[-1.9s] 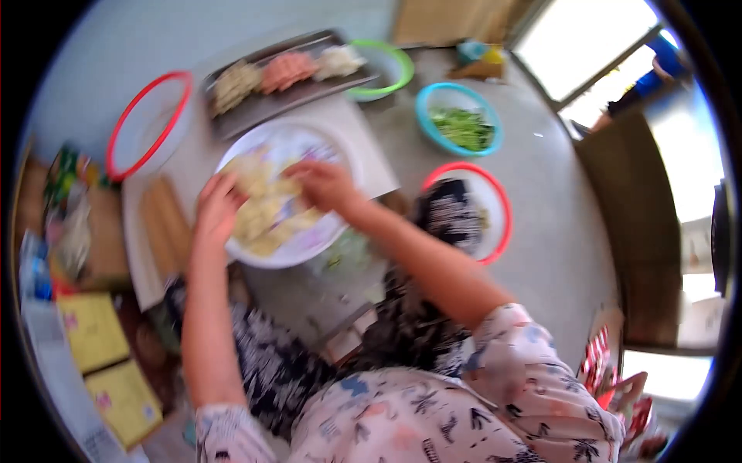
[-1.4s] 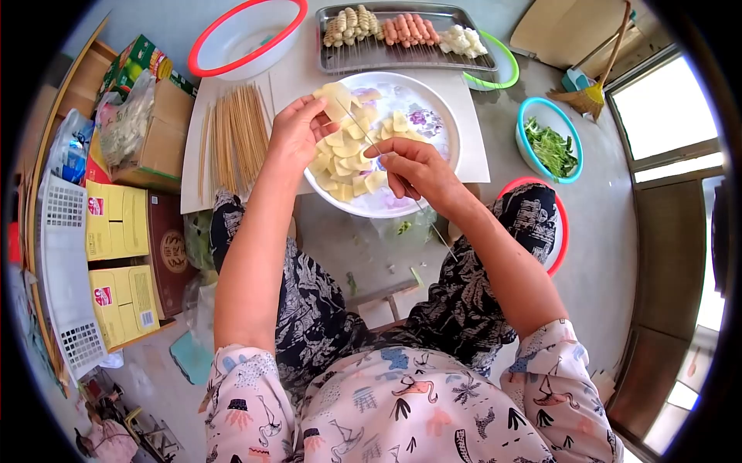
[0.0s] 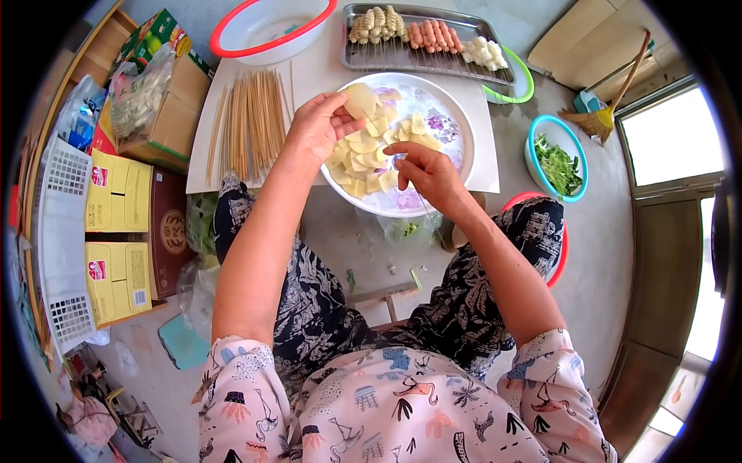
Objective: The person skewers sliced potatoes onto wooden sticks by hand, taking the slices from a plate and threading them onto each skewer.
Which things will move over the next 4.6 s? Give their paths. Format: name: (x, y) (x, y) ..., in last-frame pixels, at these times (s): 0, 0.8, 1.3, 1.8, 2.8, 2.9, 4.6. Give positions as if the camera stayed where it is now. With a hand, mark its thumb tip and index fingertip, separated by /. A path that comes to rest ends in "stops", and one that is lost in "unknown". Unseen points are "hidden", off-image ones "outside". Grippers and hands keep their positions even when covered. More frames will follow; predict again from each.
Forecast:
wooden skewer: (399, 166) (398, 158) (433, 146) (444, 165) (461, 173) (453, 179) hidden
potato slice: (361, 101) (379, 112) (424, 114) (433, 121) (464, 126) (452, 136) hidden
left hand: (344, 93)/(349, 95) (367, 103)/(371, 105) (366, 96)/(372, 87) (347, 79)/(366, 64) (391, 259)/(401, 243) (402, 258)/(411, 245) (407, 156)/(400, 152)
right hand: (402, 166)/(390, 157) (400, 159)/(391, 155) (430, 140)/(422, 142) (440, 150)/(432, 151) (464, 153)/(453, 154) (457, 164)/(444, 166) unknown

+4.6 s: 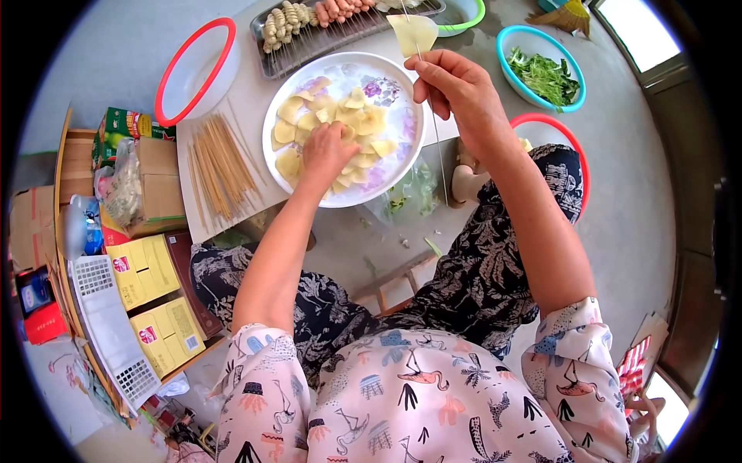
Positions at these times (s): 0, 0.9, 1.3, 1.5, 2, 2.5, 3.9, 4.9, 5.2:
wooden skewer: hidden (326, 167) (318, 166) (319, 166) (320, 161) (316, 158) (307, 160) (307, 157) (324, 122)
potato slice: hidden (303, 147) (297, 148) (298, 148) (297, 143) (293, 142) (282, 145) (282, 139) (299, 96)
potato slice: hidden (269, 112) (258, 114) (260, 117) (264, 123) (261, 125) (255, 129) (253, 122) (273, 74)
left hand: (349, 139)/(341, 138) (258, 118)/(261, 114) (251, 123)/(252, 120) (254, 125)/(255, 123) (249, 126)/(257, 124) (242, 127)/(252, 125) (238, 130)/(248, 128) (233, 133)/(243, 132) (247, 144)/(250, 141)

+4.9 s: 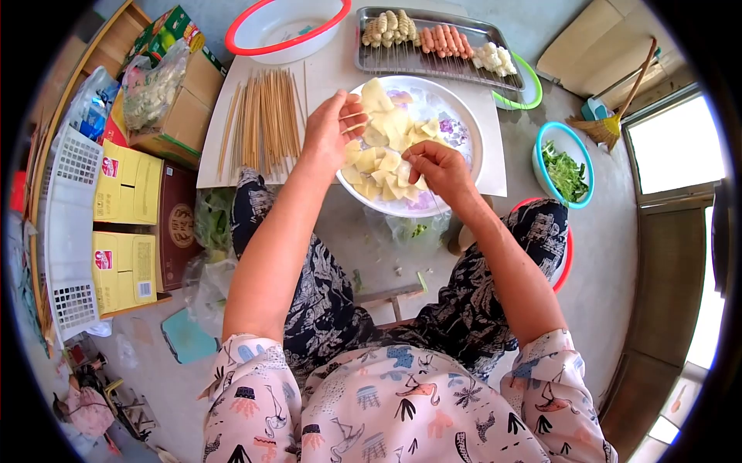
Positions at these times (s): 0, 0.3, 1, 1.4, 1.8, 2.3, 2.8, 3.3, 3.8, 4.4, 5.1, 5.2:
wooden skewer: (407, 155) (446, 136) (482, 157) (469, 164) (447, 172) (430, 175) (416, 182) (414, 179) (413, 177) (411, 172) stops
potato slice: (393, 127) (438, 104) (479, 120) (463, 129) (435, 142) (415, 156) (401, 159) (398, 156) (396, 154) stops
potato slice: (376, 98) (431, 74) (474, 91) (454, 100) (422, 115) (400, 131) (384, 135) (381, 133) (379, 132) stops
potato slice: hidden hidden hidden hidden (352, 144) (362, 116) (359, 106) (358, 103) (357, 103) (360, 105) stops
left hand: (347, 95)/(352, 100) (341, 113)/(341, 112) (349, 158)/(351, 144) (346, 140)/(345, 133) (345, 150)/(346, 147) (356, 114)/(353, 114) (353, 108)/(350, 107) (349, 103)/(348, 105) (350, 103)/(348, 106) (355, 106)/(355, 109) (346, 104)/(353, 109) (347, 104)/(353, 109)
right hand: (413, 161)/(407, 162) (448, 145)/(440, 146) (484, 162)/(475, 162) (473, 170)/(464, 172) (452, 178)/(445, 181) (439, 190)/(433, 193) (426, 192)/(421, 195) (423, 190)/(417, 192) (420, 188)/(415, 188) (418, 184)/(414, 184) (424, 184)/(420, 180) (424, 184)/(421, 179)

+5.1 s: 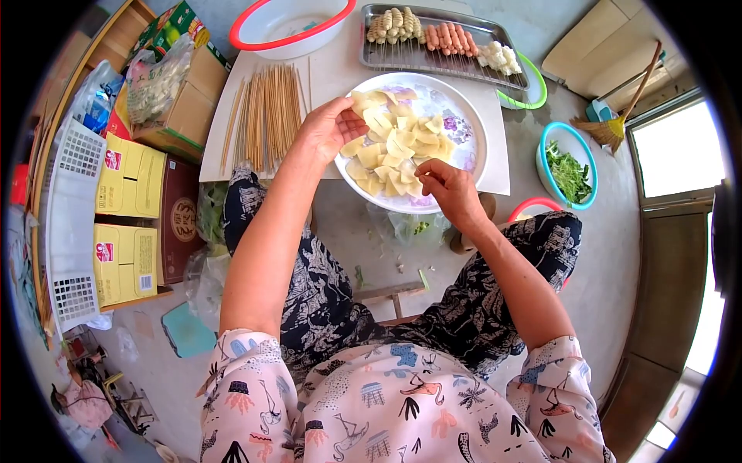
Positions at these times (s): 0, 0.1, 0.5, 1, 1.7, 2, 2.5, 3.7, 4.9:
wooden skewer: (415, 166) (415, 165) (415, 166) (416, 168) (411, 165) (409, 160) (406, 160) (403, 167) (386, 155)
potato slice: (399, 145) (399, 145) (398, 147) (398, 147) (394, 140) (392, 136) (390, 137) (387, 143) (369, 129)
potato slice: (378, 122) (379, 122) (379, 123) (379, 124) (376, 116) (374, 112) (372, 114) (371, 118) (355, 101)
potato slice: (365, 102) (366, 102) (368, 103) (369, 103) (365, 99) (362, 94) (360, 96) (360, 99) (342, 81)
right hand: (426, 180)/(422, 175) (427, 179)/(424, 175) (426, 180)/(423, 177) (424, 180)/(422, 179) (416, 176)/(416, 177) (415, 170)/(415, 172) (411, 171)/(410, 175) (407, 173)/(403, 176) (396, 169)/(392, 169)

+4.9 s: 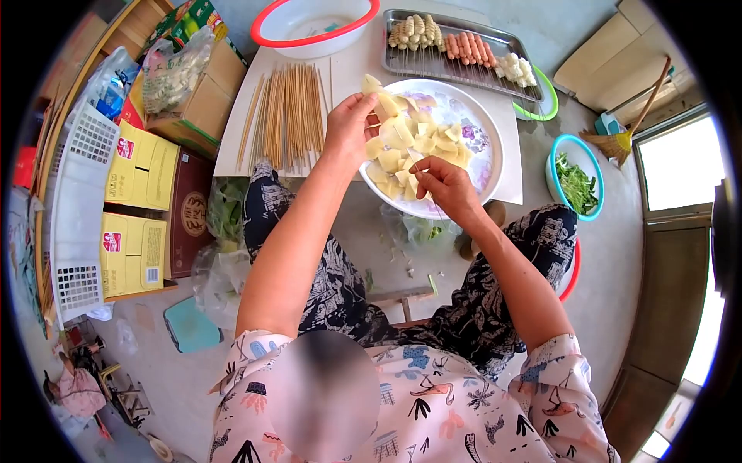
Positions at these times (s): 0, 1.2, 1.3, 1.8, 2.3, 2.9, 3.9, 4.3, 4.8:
wooden skewer: (412, 160) (547, 296) (545, 296) (533, 275) hidden hidden hidden hidden hidden
potato slice: (397, 133) (557, 279) (554, 280) (540, 257) hidden hidden hidden hidden hidden
potato slice: (385, 105) (562, 272) (559, 273) (544, 249) hidden hidden hidden hidden hidden
potato slice: (372, 84) (567, 267) (563, 267) (546, 241) hidden hidden hidden hidden hidden
left hand: (376, 95)/(378, 97) (270, 95)/(285, 90) (268, 99)/(282, 94) (259, 109)/(270, 105) (263, 108)/(276, 102) (235, 131)/(242, 126) (274, 176)/(278, 181) stops
right hand: (421, 174)/(417, 174) (546, 296)/(543, 292) (540, 297)/(539, 293) (529, 273)/(528, 271) (543, 261)/(542, 258) (501, 96)/(489, 87) (453, 162)/(445, 161) (452, 168)/(445, 167) (448, 170)/(441, 168)

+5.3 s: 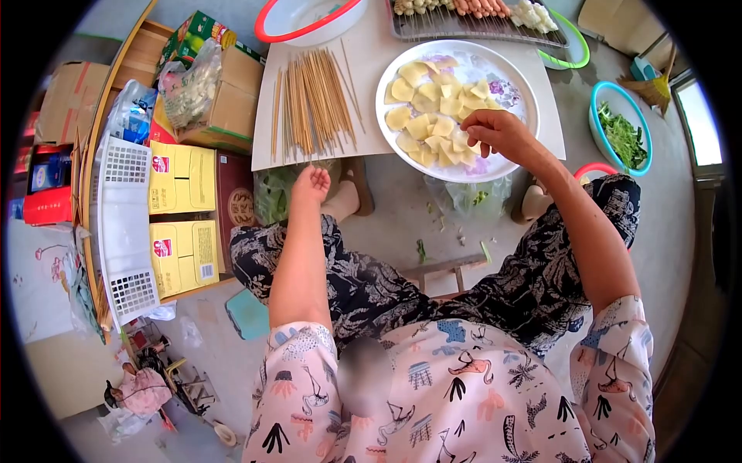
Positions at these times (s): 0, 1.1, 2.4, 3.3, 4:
wooden skewer: (311, 130) (508, 121) (484, 138) (458, 141) (451, 140)
left hand: (311, 165)/(314, 168) (460, 183)/(459, 181) (397, 70)/(399, 67) (394, 77)/(389, 69) (389, 76)/(391, 77)
right hand: (472, 132)/(466, 132) (505, 99)/(490, 104) (476, 124)/(459, 124) (451, 133)/(433, 132) (439, 127)/(426, 123)

